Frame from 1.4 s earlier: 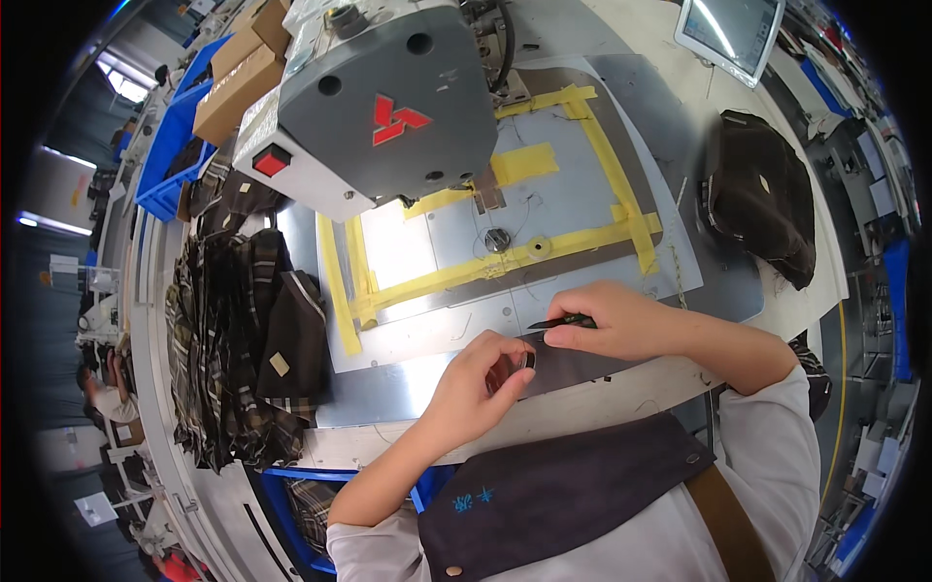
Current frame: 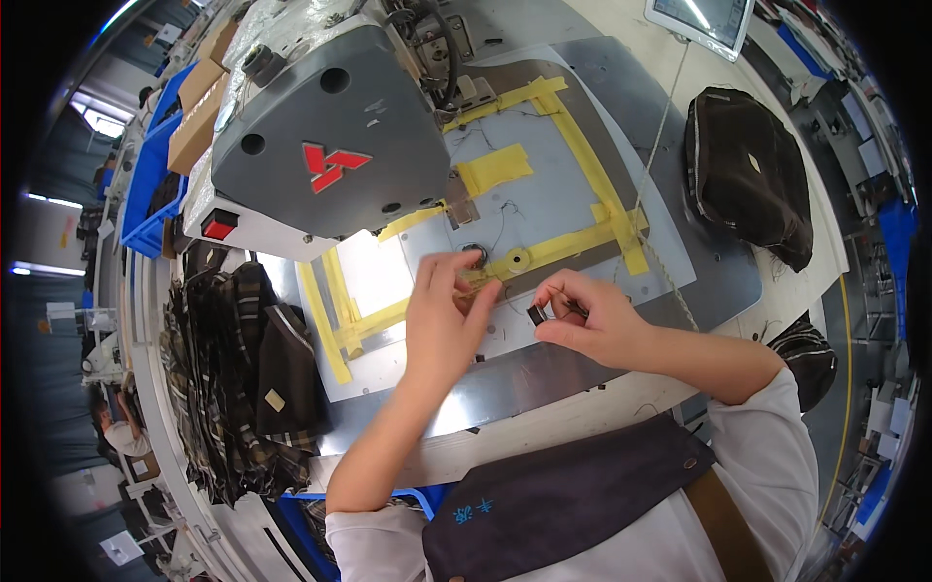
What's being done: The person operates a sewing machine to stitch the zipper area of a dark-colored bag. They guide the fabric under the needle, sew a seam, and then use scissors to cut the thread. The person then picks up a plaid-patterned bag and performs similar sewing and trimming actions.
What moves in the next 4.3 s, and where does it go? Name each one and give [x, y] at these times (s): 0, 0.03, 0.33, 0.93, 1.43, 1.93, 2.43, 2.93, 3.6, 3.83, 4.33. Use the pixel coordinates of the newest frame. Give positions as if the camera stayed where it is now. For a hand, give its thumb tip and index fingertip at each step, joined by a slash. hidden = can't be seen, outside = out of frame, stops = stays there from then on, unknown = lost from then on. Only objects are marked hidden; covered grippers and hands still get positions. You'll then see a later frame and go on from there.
black and green thread snips: [572, 306] [572, 306] [567, 297] [530, 303] [539, 336] [492, 343] [549, 353] [631, 274] [570, 364] [541, 337] [536, 404]
metal bobbin case: [475, 256] [475, 256] [452, 277] [479, 343] [464, 334] [480, 371] [479, 371] [488, 369] [501, 365] [483, 374] [478, 382]
bobbin with dark thread: [536, 314] [536, 314] [533, 307] [490, 331] hidden hidden hidden hidden hidden hidden hidden
left hand: [499, 292]/[486, 271] [492, 284]/[478, 260] [454, 295]/[451, 261] [492, 365]/[474, 324] [483, 351]/[470, 315] [516, 382]/[510, 347] [494, 386]/[471, 366] [456, 329]/[456, 326] [518, 353]/[518, 349] [512, 357]/[509, 357] [496, 378]/[494, 363]
right hand: [535, 340]/[536, 306] [535, 339]/[537, 306] [532, 327]/[538, 300] [493, 353]/[498, 329] [509, 355]/[514, 351] [473, 359]/[469, 349] [522, 374]/[530, 388] [617, 242]/[599, 270] [548, 330]/[549, 371] [548, 334]/[551, 355] [522, 394]/[516, 383]

